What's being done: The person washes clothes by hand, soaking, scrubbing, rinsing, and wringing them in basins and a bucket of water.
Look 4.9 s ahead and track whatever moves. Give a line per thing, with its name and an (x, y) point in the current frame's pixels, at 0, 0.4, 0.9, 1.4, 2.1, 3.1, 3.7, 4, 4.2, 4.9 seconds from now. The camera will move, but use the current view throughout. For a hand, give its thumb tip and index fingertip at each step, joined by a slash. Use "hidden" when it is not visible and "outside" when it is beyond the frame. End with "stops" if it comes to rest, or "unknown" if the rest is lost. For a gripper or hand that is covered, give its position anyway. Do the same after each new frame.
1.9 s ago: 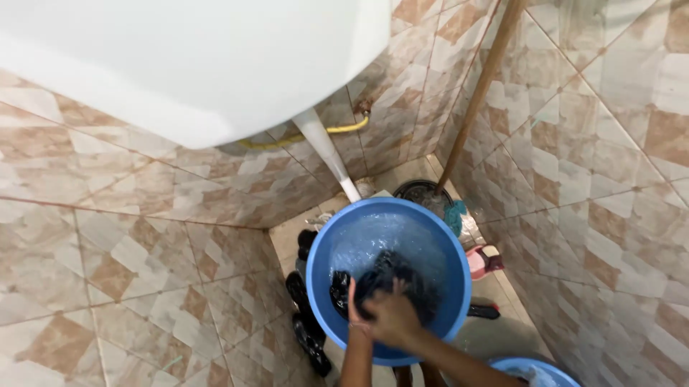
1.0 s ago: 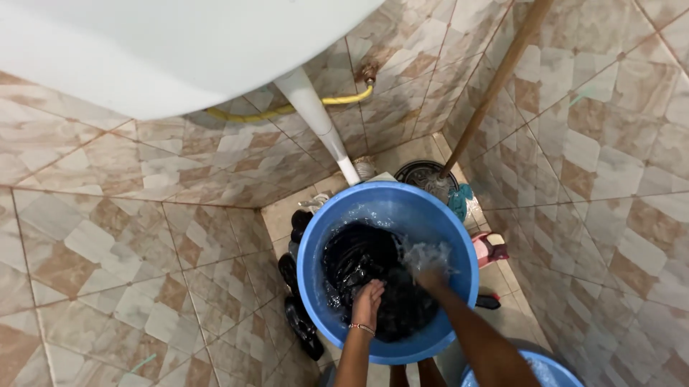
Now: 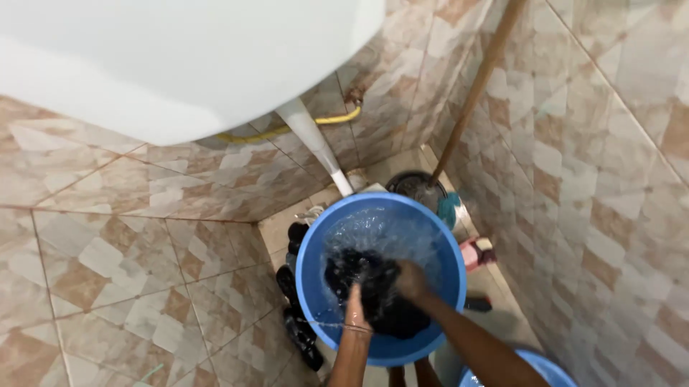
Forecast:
black garment: (377, 292) (390, 288) (398, 298) (420, 337) (411, 361) (412, 346) (409, 314) (371, 276) (313, 312) (337, 323)
left hand: (357, 282)/(373, 277) (384, 292)/(381, 280) (356, 258)/(350, 258) (334, 275)/(334, 263) (301, 340)/(300, 298) (333, 360)/(300, 279) (409, 302)/(357, 279) unknown
right hand: (379, 284)/(377, 278) (396, 248)/(378, 242) (415, 255)/(405, 250) (469, 257)/(456, 244) (435, 261)/(429, 256) (403, 274)/(392, 267) (491, 248)/(474, 237) (412, 273)/(384, 265) (418, 260)/(397, 243) (450, 266)/(438, 260)

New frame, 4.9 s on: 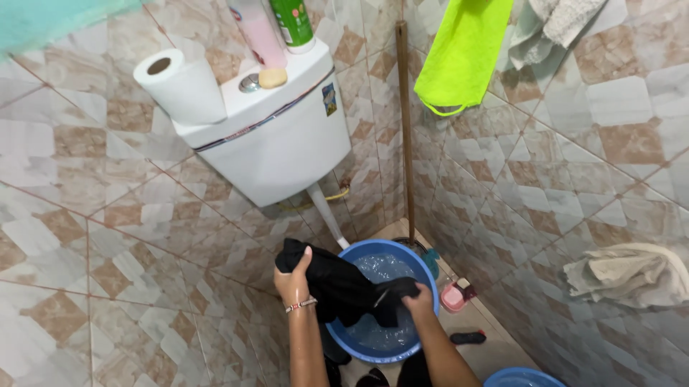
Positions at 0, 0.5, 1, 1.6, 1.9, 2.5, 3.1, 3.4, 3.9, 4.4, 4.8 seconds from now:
black garment: (344, 290) (365, 288) (377, 296) (373, 289) (372, 284) (374, 280) (377, 303) (385, 295) (387, 290) (380, 291) (377, 298)
left hand: (307, 247)/(299, 247) (288, 245)/(294, 245) (350, 239)/(351, 245) (366, 265)/(362, 251) (338, 240)/(339, 236) (345, 226)/(353, 228) (338, 254)/(347, 252) (333, 270)/(347, 267) (345, 274)/(351, 277) (349, 288)/(346, 287) (353, 303)/(350, 301)
right hand: (404, 269)/(400, 271) (406, 253)/(398, 253) (374, 261)/(367, 254) (374, 244)/(363, 250) (381, 229)/(364, 237) (389, 221)/(369, 232) (356, 273)/(362, 249) (373, 306)/(366, 291) (389, 314)/(391, 301) outside outside

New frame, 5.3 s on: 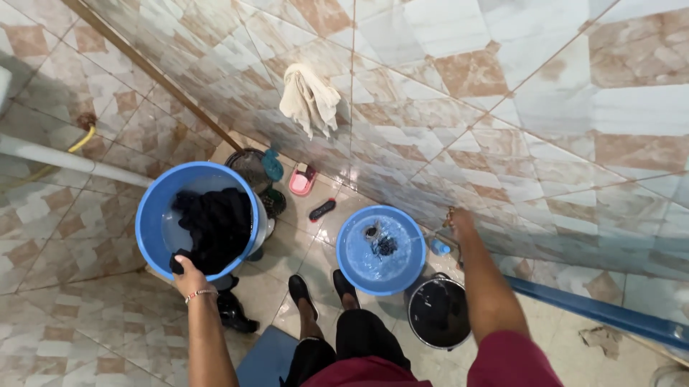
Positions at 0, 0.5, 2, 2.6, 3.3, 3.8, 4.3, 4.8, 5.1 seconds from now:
black garment: (213, 228) (208, 227) (215, 231) (212, 229) (212, 217) (228, 219) (257, 223) (233, 216) (238, 220)
brass tap handle: (452, 217) (449, 213) (454, 214) (462, 207) hidden hidden hidden hidden hidden
left hand: (178, 255)/(181, 255) (175, 254)/(179, 255) (184, 261)/(189, 263) (178, 255)/(191, 250) (154, 229)/(173, 237) (204, 215)/(199, 217) (229, 210)/(225, 210) (228, 229)/(242, 226) (238, 231)/(251, 228)
right hand: (439, 221)/(446, 216) (442, 217)/(450, 215) (447, 213)/(452, 217) (431, 201)/(426, 211) (229, 198)/(225, 180) (228, 210)/(218, 195) (231, 210)/(231, 202) (224, 228)/(222, 226) (238, 232)/(237, 227)

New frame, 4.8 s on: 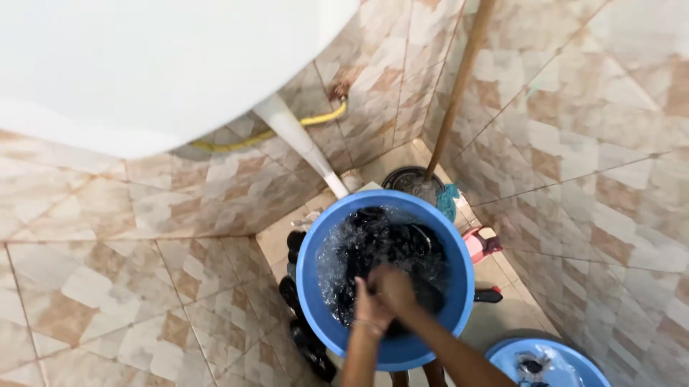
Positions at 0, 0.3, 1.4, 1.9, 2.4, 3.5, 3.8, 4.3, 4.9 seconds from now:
black garment: (385, 267) (384, 270) (389, 292) (386, 288) (380, 284) (380, 278) (382, 277) (380, 294) (387, 306)
left hand: (372, 280)/(382, 279) (375, 283)/(386, 282) (379, 295)/(404, 301) (389, 295)/(381, 283) (352, 274)/(347, 270) (366, 274)/(383, 271) (399, 310)/(397, 305) (343, 275)/(366, 273) (351, 279)/(361, 278)
right hand: (373, 281)/(369, 275) (382, 294)/(383, 285) (395, 295)/(395, 278) (418, 274)/(417, 267) (388, 293)/(377, 283) (374, 324)/(377, 297) (396, 258)/(391, 258) (408, 334)/(390, 313) (405, 313)/(394, 298)

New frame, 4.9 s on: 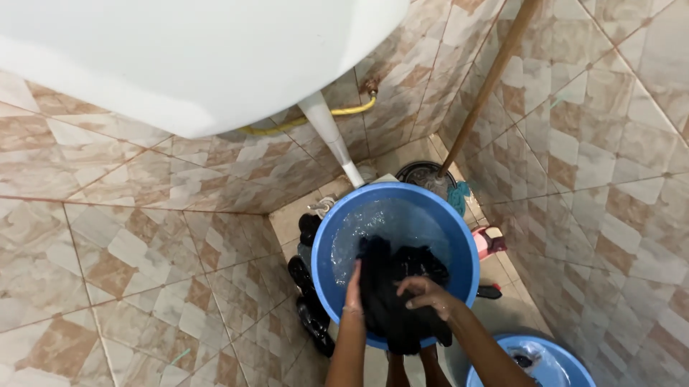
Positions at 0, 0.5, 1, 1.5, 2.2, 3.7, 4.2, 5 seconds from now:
black garment: (396, 292) (391, 263) (389, 255) (385, 262) (378, 253) (377, 252) (385, 258) (384, 251)
left hand: (365, 263)/(373, 264) (390, 278)/(385, 249) (423, 295)/(415, 279) (384, 275)/(394, 274) (389, 286)/(393, 280) (391, 282)/(398, 277) (398, 279)/(415, 280) (376, 283)/(382, 276)
right hand: (413, 300)/(404, 286) (413, 241)/(397, 230) (400, 268)/(392, 262) (397, 293)/(396, 296) (412, 259)/(414, 244) (423, 254)/(434, 244) (411, 280)/(414, 265) (416, 257)/(430, 244)

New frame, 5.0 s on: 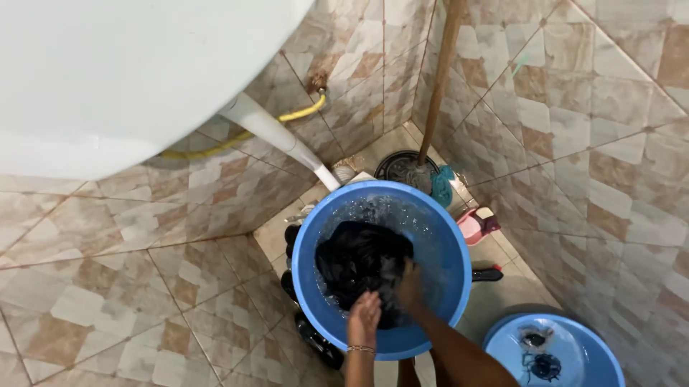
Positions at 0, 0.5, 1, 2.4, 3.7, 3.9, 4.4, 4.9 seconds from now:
black garment: (364, 267) (369, 292) (371, 290) (413, 351) (382, 321) (375, 304) (376, 335) (392, 328)
left hand: (360, 302)/(366, 292) (364, 286)/(388, 289) (351, 306)/(357, 302) (379, 311)/(407, 304) (377, 295)/(389, 303) (373, 287)/(367, 288) (346, 320)/(349, 321) (369, 292)/(393, 292)
right hand: (396, 267)/(409, 251) (394, 322)/(394, 305) (366, 333)/(351, 308) (419, 386)/outside outside (377, 384)/(386, 367) (393, 301)/(364, 315) (401, 377)/(384, 368)

